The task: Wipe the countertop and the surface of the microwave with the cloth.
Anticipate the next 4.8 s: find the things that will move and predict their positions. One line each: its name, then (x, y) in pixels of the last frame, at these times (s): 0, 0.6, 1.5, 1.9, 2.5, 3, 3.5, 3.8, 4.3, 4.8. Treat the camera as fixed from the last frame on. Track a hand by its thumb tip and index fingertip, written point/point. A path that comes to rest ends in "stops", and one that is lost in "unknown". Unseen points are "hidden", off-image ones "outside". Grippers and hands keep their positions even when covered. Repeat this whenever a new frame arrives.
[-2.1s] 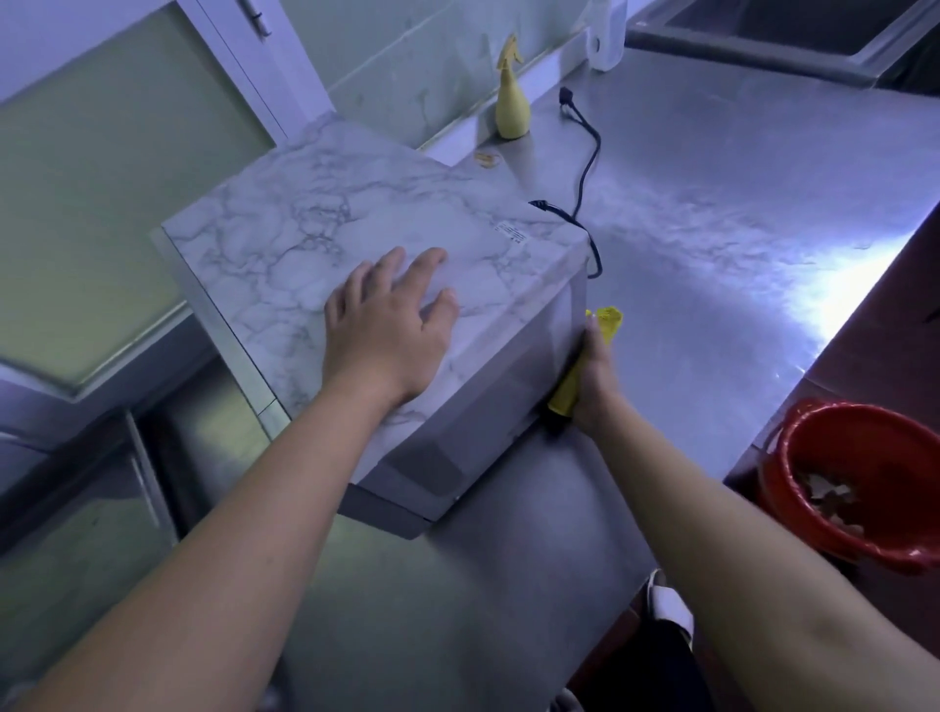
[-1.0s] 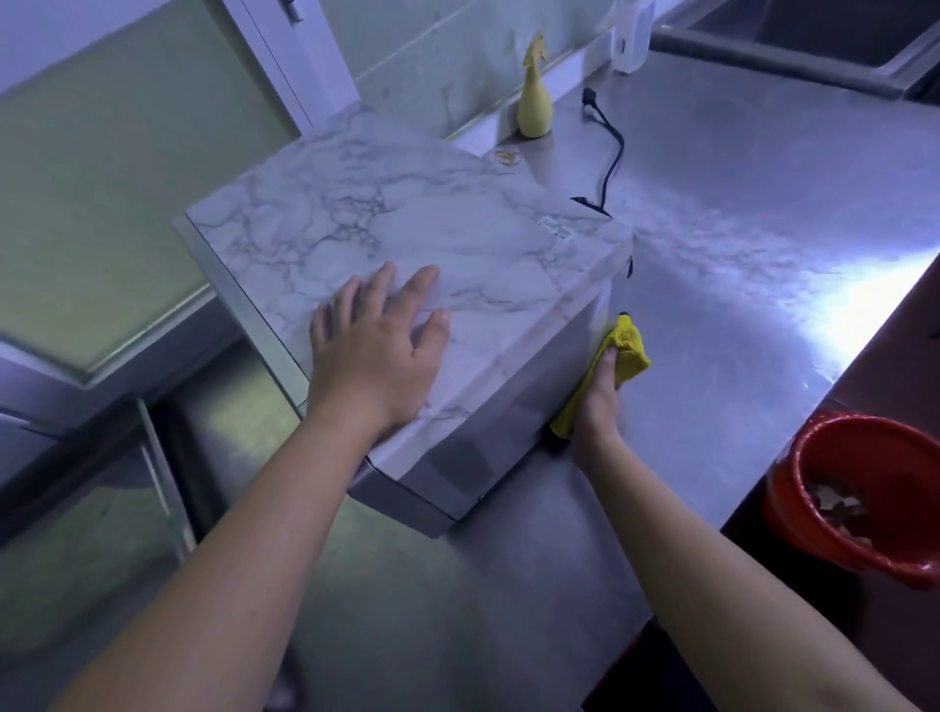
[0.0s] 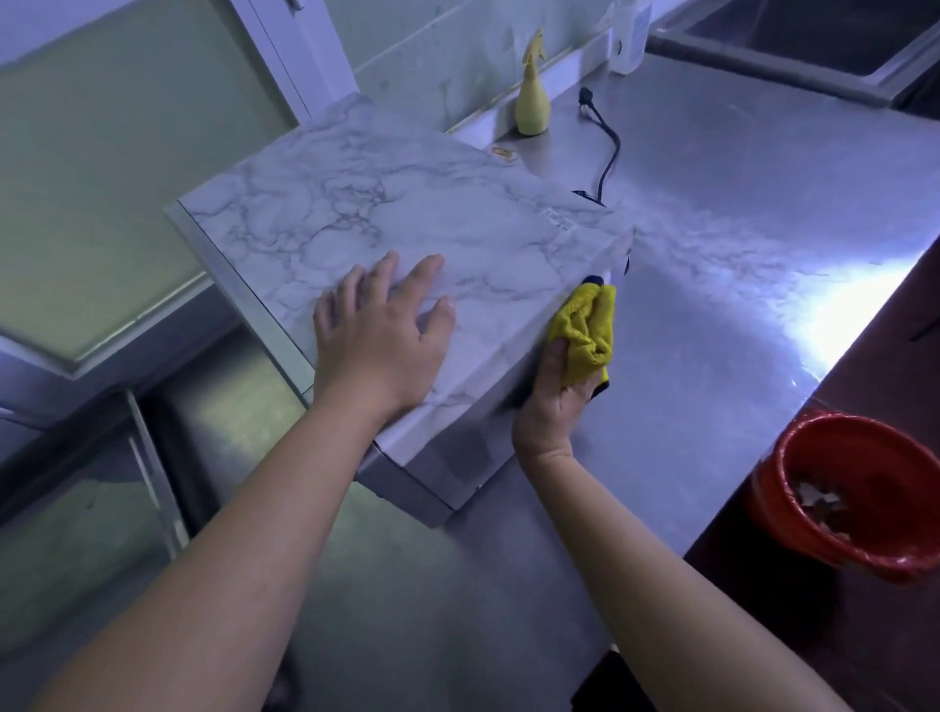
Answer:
yellow cloth with black trim: (585, 332) (594, 382) (551, 358) (551, 422) (452, 393) (518, 457) (401, 448) (496, 465) (505, 488) (673, 414)
left hand: (441, 301)/(432, 256) (442, 300)/(432, 258) (442, 296)/(434, 253) (444, 292)/(435, 253) (414, 320)/(429, 283) (415, 314)/(430, 277) (418, 316)/(429, 277) (416, 314)/(430, 277) (417, 315)/(432, 275) (428, 313)/(429, 282)
right hand: (562, 336)/(594, 314) (601, 350)/(595, 346) (515, 366)/(564, 334) (558, 385)/(535, 390) (421, 415)/(479, 347) (512, 431)/(509, 429) (360, 465)/(425, 405) (464, 456)/(495, 442) (515, 439)/(494, 446) (671, 369)/(668, 366)

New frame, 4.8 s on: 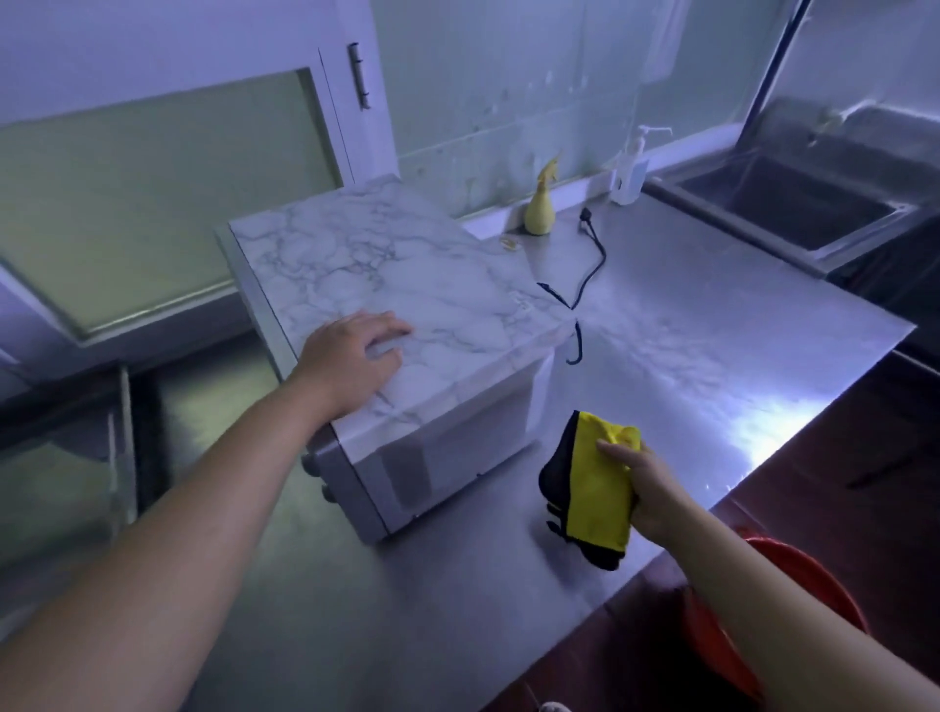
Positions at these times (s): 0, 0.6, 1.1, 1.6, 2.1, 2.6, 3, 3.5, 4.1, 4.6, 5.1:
yellow cloth with black trim: (592, 486) (660, 462) (660, 462) (660, 462) (660, 462) (660, 462) (660, 462) (656, 456) (694, 427) (674, 406) (638, 280)
microwave with marble-patterned top: (399, 338) (408, 335) (406, 334) (422, 343) (374, 367) (384, 372) stops
left hand: (401, 351)/(409, 329) (378, 403)/(296, 378) (374, 392)/(296, 431) (333, 408)/(262, 429) (192, 374)/(148, 383) (163, 329)/(146, 344) (335, 390)/(359, 385) (554, 516)/(564, 495) (700, 434)/(658, 379) (680, 366)/(670, 388) (479, 291)/(455, 269)
right hand: (595, 445)/(596, 444) (603, 313)/(601, 306) (493, 275)/(514, 282) (511, 308)/(536, 315) (426, 406)/(460, 435) (280, 485)/(323, 528) (552, 474)/(546, 486) (676, 422)/(684, 424) (687, 402)/(688, 391) (643, 421)/(640, 350) (607, 304)/(633, 249)

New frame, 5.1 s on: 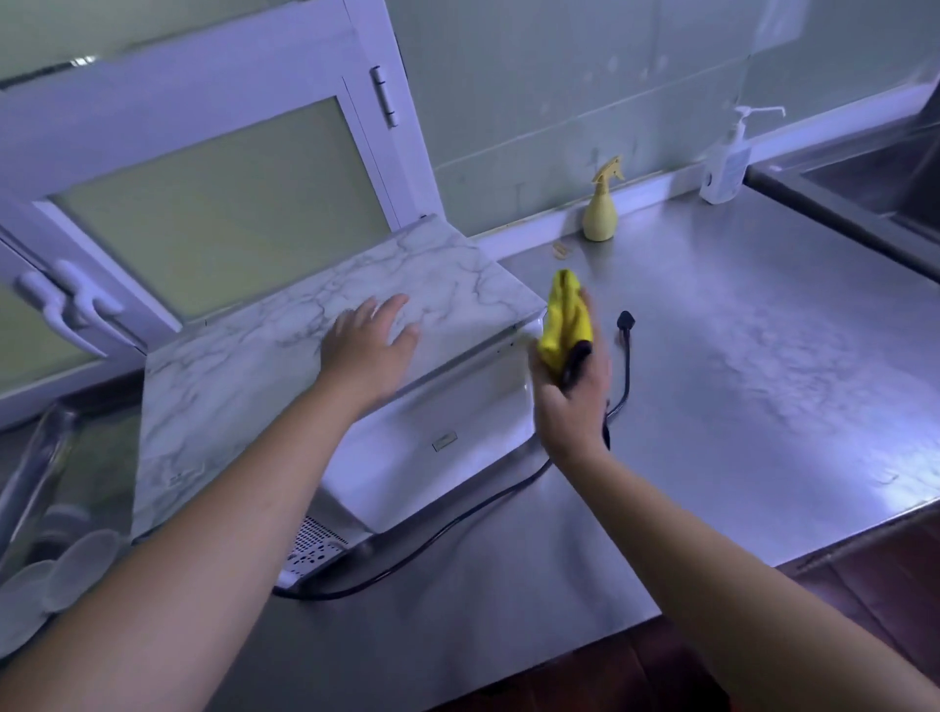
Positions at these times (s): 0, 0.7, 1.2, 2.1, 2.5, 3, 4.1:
yellow cloth with black trim: (567, 329) (555, 363) (561, 416) (515, 383) (537, 406) (551, 423) (502, 487)
left hand: (411, 326)/(403, 300) (406, 341)/(408, 308) (409, 341)/(409, 310) (411, 340)/(406, 310) (410, 341)/(408, 310) (412, 339)/(408, 309) (459, 515)/(462, 496)
right hand: (534, 352)/(573, 291) (526, 374)/(552, 348) (558, 387)/(541, 406) (490, 418)/(494, 365) (510, 421)/(538, 388) (544, 410)/(537, 416) (531, 455)/(523, 436)

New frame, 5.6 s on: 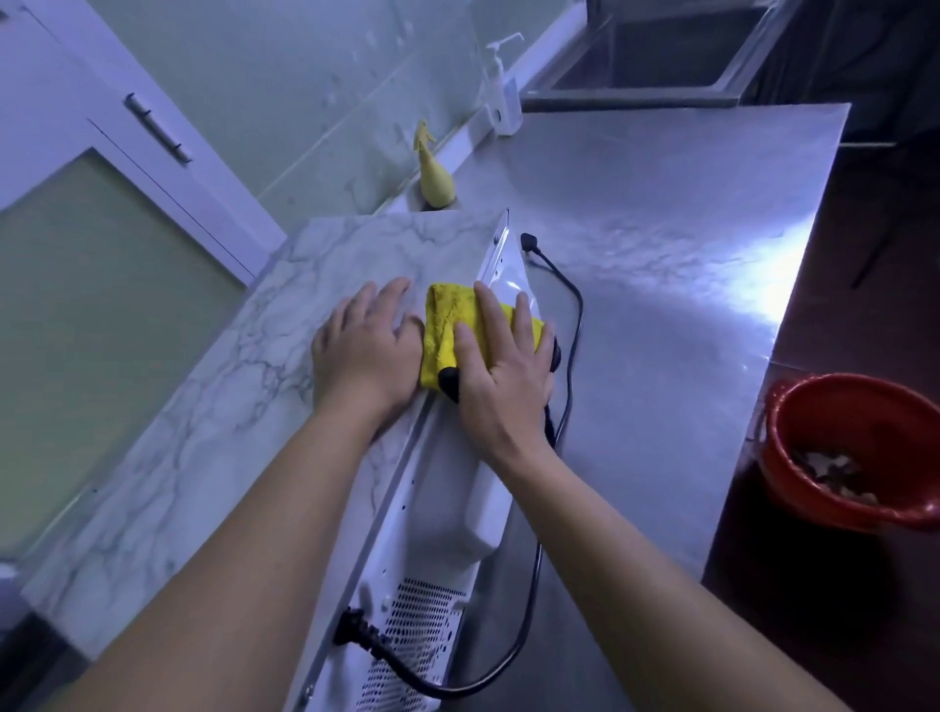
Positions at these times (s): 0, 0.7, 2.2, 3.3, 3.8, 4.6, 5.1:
yellow cloth with black trim: (477, 336) (547, 337) (625, 596) (496, 335) (458, 378) (537, 431) (531, 539)
left hand: (406, 311)/(399, 274) (408, 312)/(401, 276) (627, 531)/(596, 486) (341, 424)/(326, 390) (337, 417)/(324, 372) (337, 413)/(333, 381) (338, 415)/(335, 384)
right hand: (451, 326)/(469, 281) (548, 329)/(543, 313) (633, 565)/(596, 504) (467, 310)/(491, 279) (459, 396)/(470, 336) (542, 408)/(537, 398) (554, 486)/(522, 491)

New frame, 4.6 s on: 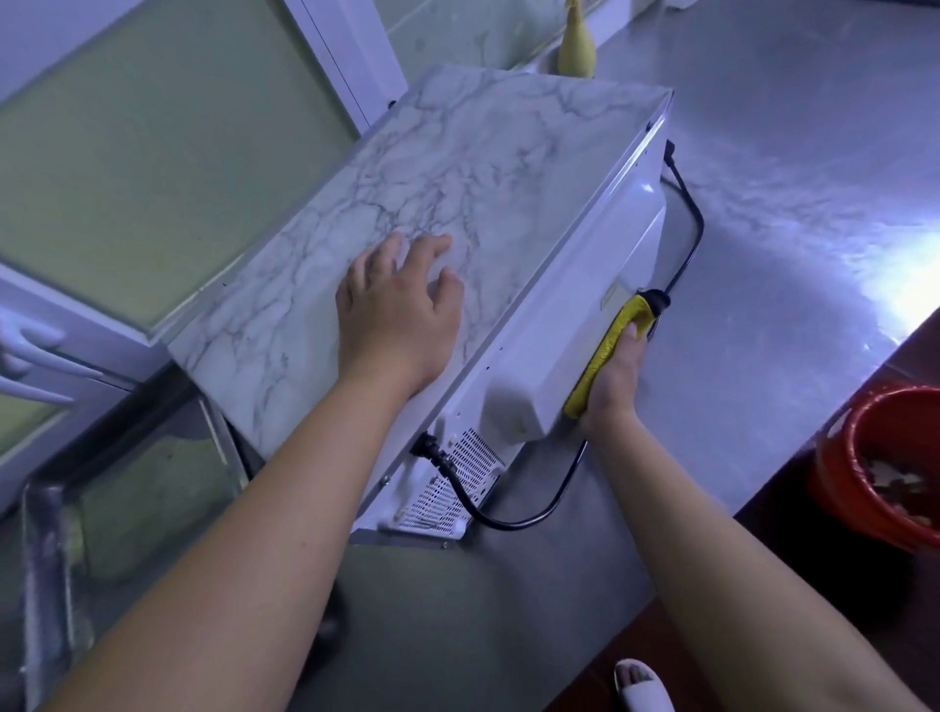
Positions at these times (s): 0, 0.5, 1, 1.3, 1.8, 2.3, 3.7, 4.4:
yellow cloth with black trim: (613, 348) (577, 438) (573, 318) (526, 342) (555, 386) (541, 429) (836, 386) (826, 297)
black power cord with plug: (579, 455) (579, 455) (579, 455) (579, 455) (579, 455) (579, 455) (579, 455) (595, 379)
left hand: (443, 269)/(443, 239) (444, 270)/(444, 242) (443, 270)/(433, 250) (441, 271)/(433, 249) (442, 269)/(430, 248) (442, 266)/(431, 245) (675, 405)/(674, 402) (674, 290)/(672, 285)
right hand: (628, 326)/(624, 316) (618, 399)/(583, 397) (593, 287)/(645, 247) (509, 369)/(541, 319) (549, 392)/(576, 359) (600, 446)/(573, 431) (861, 380)/(854, 348) (847, 244)/(834, 240)

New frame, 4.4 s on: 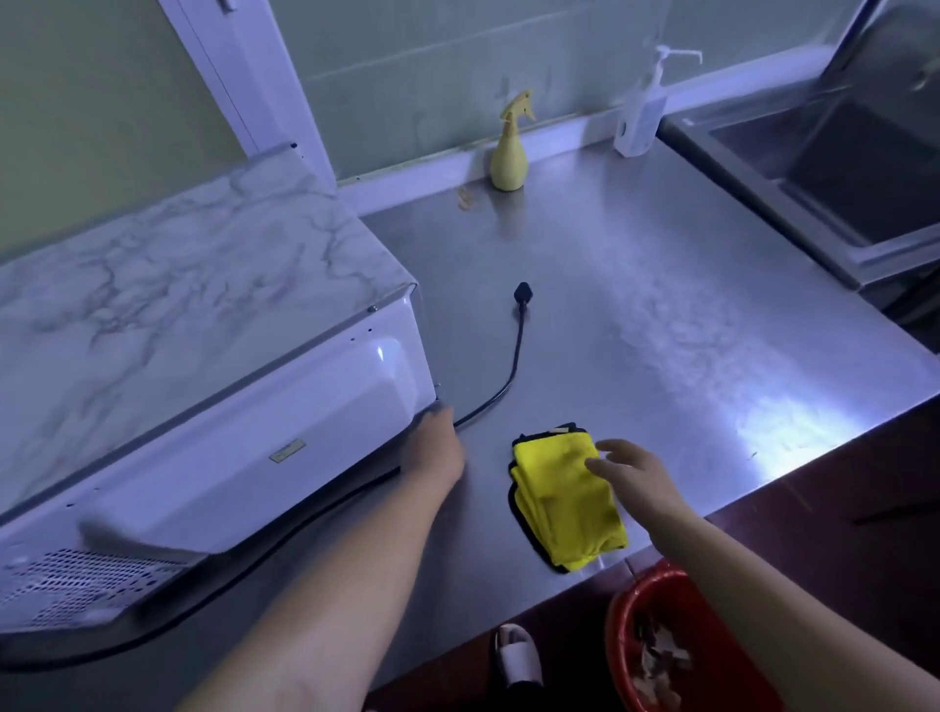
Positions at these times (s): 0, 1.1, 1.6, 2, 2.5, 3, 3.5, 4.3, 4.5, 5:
yellow cloth with black trim: (566, 498) (566, 498) (566, 498) (566, 498) (566, 498) (566, 498) (556, 488) (298, 659) outside outside
black power cord with plug: (374, 483) (31, 643) outside outside outside outside outside stops
left hand: (447, 436)/(451, 429) outside outside outside outside outside (313, 604)/(325, 613) (239, 690)/(282, 608) (175, 700)/(177, 657) outside
right hand: (587, 460)/(589, 447) outside outside outside outside (83, 703)/outside (519, 508)/(564, 467) (308, 671)/(310, 623) outside/(218, 677) outside

